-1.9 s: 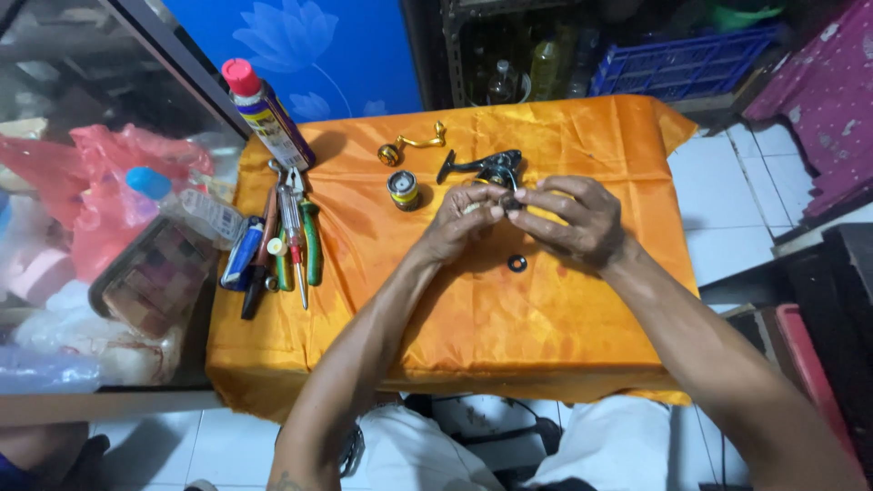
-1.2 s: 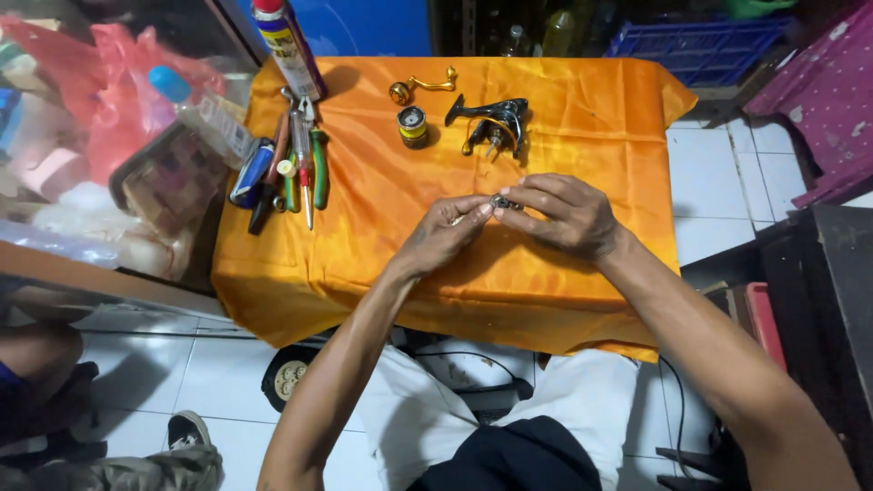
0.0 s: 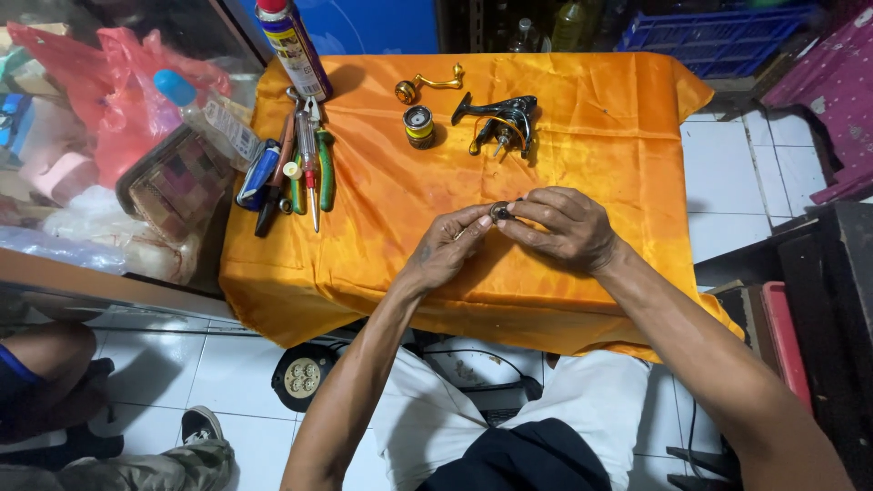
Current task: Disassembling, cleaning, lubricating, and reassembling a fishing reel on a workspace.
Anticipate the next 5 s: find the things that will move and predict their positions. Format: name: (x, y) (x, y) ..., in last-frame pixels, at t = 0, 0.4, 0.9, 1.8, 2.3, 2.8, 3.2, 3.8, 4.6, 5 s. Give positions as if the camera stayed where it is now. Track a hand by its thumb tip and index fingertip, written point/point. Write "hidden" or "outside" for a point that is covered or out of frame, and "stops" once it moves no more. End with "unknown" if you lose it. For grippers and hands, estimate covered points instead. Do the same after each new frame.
small round metal reel part: (499, 211) (501, 209) (498, 210) (500, 215) (500, 217) (501, 216) (468, 181) (474, 196) (481, 214) (481, 218)
small crumpled beige rag: (460, 232) (460, 231) (462, 230) (461, 228) (465, 231) (469, 226) (476, 219) (510, 202) (496, 212) (504, 215)
left hand: (489, 220)/(509, 211) (489, 219)/(505, 206) (493, 224)/(502, 200) (492, 219)/(502, 217) (499, 229)/(503, 215) (497, 220)/(504, 210) (465, 188)/(479, 180) (467, 199)/(477, 193) (478, 216)/(485, 218) (477, 216)/(485, 218)
right hand: (509, 224)/(502, 223) (510, 220)/(498, 222) (510, 228)/(499, 220) (507, 232)/(498, 228) (508, 234)/(504, 229) (512, 228)/(510, 230) (485, 237)/(480, 211) (510, 208)/(509, 190) (497, 212)/(481, 195) (490, 229)/(488, 199)

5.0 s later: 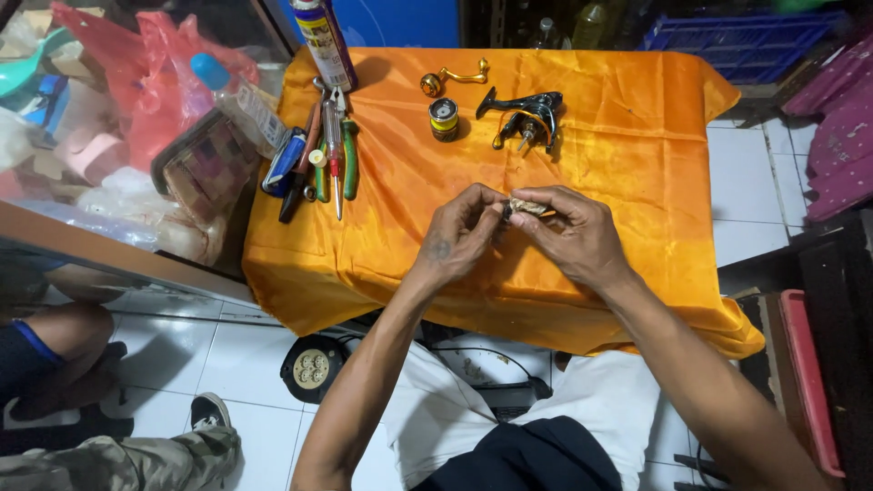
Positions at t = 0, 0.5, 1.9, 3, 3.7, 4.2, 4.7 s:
left hand: (501, 208)/(508, 210) (502, 208)/(512, 198) (500, 222)/(494, 233) (498, 202)/(508, 208) (490, 203)/(497, 192) (486, 197)/(499, 205) (504, 221)/(504, 202)
right hand: (514, 221)/(512, 191) (524, 204)/(525, 179) (517, 220)/(503, 205) (523, 210)/(515, 197) (516, 211)/(520, 186) stops

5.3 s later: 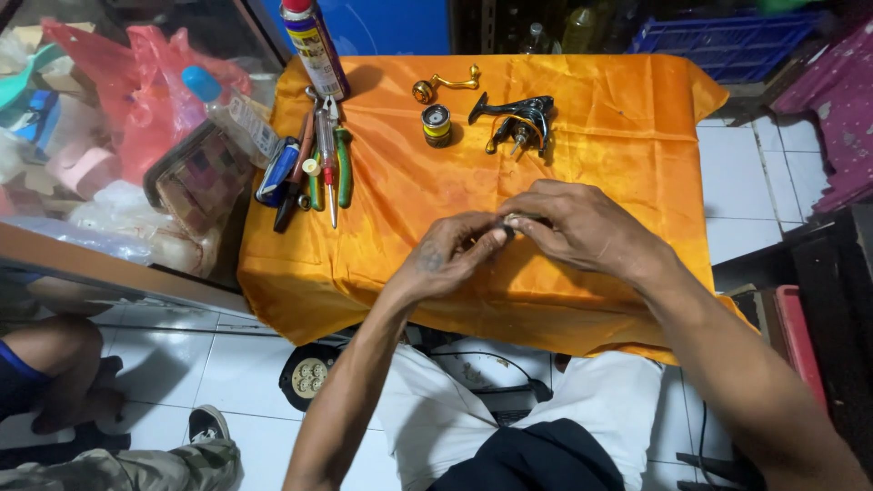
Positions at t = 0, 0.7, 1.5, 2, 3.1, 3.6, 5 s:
small round metal reel part: (506, 228) (510, 206) (497, 222) (497, 212) (511, 239) (508, 215) (505, 214)
small crumpled beige rag: (511, 220) (539, 200) (521, 218) (521, 215) (534, 224) stops
left hand: (507, 236)/(512, 238) (507, 216)/(509, 196) (497, 213)/(505, 224) (484, 197)/(492, 216) (505, 235)/(504, 247) (502, 197)/(522, 218) (512, 222)/(515, 220)
right hand: (515, 217)/(493, 208) (526, 209)/(517, 187) (514, 219)/(499, 208) (509, 219)/(503, 201) (524, 225)/(516, 226) (520, 215)/(505, 199) (528, 214)/(510, 201)

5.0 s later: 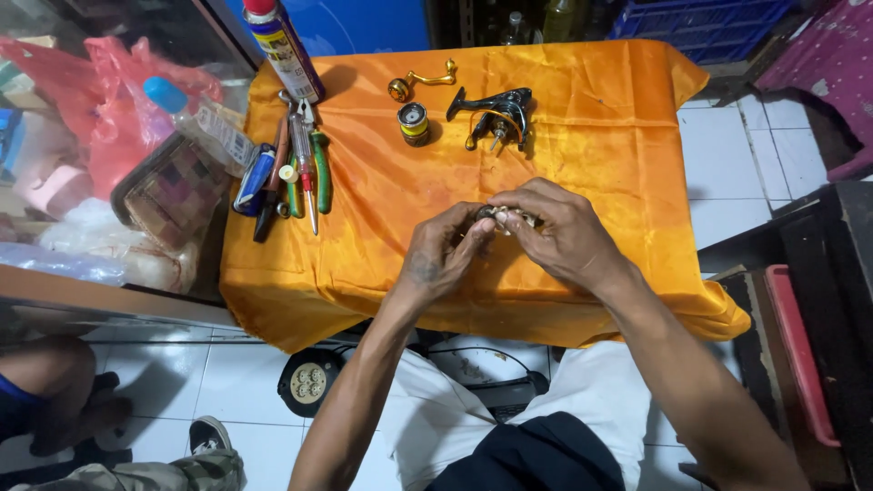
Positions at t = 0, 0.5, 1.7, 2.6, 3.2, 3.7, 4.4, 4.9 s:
small round metal reel part: (486, 214) (485, 223) (466, 186) (466, 169) (467, 173) (465, 175) (463, 171) (461, 168)
small crumpled beige rag: (514, 217) (544, 180) hidden (438, 185) (435, 187) hidden hidden (427, 187)
small black ring washer: hidden (522, 203) (522, 203) (525, 200) (500, 199) hidden hidden hidden
left hand: (492, 223)/(496, 220) (486, 226)/(492, 224) (460, 185)/(478, 178) (468, 169)/(474, 172) (469, 171)/(477, 171) (448, 173)/(470, 169) (444, 166)/(467, 165) (452, 170)/(465, 156)
right hand: (508, 213)/(489, 201) (529, 184)/(514, 170) (483, 241)/(472, 223) (529, 212)/(525, 196) (510, 206)/(502, 171) (466, 189)/(459, 159) (463, 185)/(463, 152) (463, 182)/(457, 152)

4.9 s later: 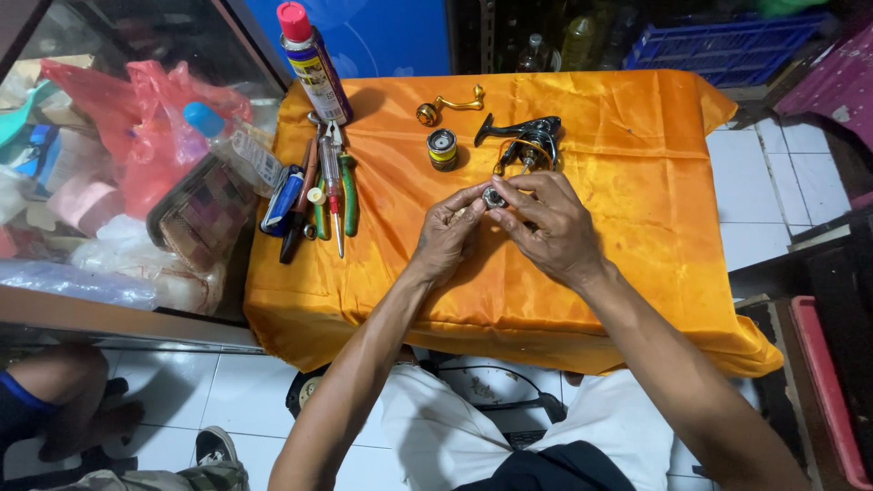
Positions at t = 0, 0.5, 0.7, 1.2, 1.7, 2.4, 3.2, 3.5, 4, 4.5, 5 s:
small round metal reel part: (494, 198) (487, 196) (462, 179) (466, 176) (445, 177) hidden hidden hidden hidden (474, 196) (485, 203)
lubricant spray can: (319, 82) (319, 82) (319, 82) (319, 82) (319, 82) (319, 82) (319, 82) (319, 82) (318, 76) (427, 145) (566, 233)
red spray can cap: (295, 22) (295, 22) (295, 22) (295, 22) (295, 22) (294, 19) (294, 142) stops
left hand: (483, 198)/(496, 184) (478, 200)/(487, 177) (461, 189)/(465, 166) (467, 185)/(469, 162) (449, 178)/(452, 172) (463, 194)/(468, 188) (467, 193)/(469, 201) (467, 189)/(471, 194) (464, 202)/(468, 196) (474, 203)/(475, 192) (479, 209)/(481, 196)
right hand: (496, 212)/(492, 183) (489, 218)/(495, 196) (484, 232)/(494, 209) (469, 224)/(474, 218) (446, 196)/(439, 175) (284, 30)/(289, 8) (298, 154)/(284, 134) (289, 159)/(280, 139) (293, 83)/(311, 9) unknown

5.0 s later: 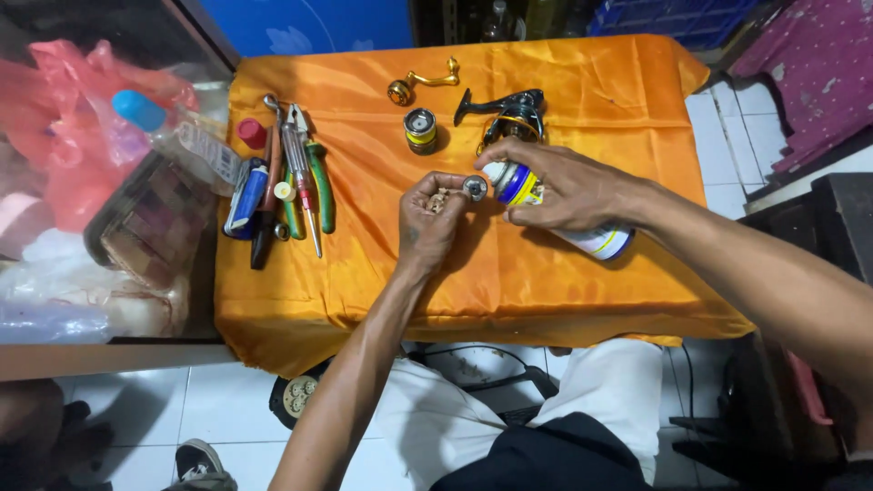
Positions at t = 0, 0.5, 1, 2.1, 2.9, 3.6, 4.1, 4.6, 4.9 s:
lubricant spray can: (562, 213) (557, 211) (560, 209) (561, 208) (370, 35) (208, 57) stops
left hand: (469, 193)/(470, 179) (471, 196)/(474, 176) (471, 197)/(476, 177) (469, 196)/(475, 175) (472, 192)/(478, 184) (446, 199)/(436, 205) (468, 199)/(475, 185) (473, 193)/(478, 177) (473, 195)/(478, 178)
right hand: (509, 215)/(477, 162) (507, 217)/(475, 172) (509, 217)/(479, 175) (507, 218)/(476, 175) (334, 5)/outside (174, 66)/(172, 3) (288, 43)/outside (502, 210)/(490, 200) (497, 206)/(485, 192)

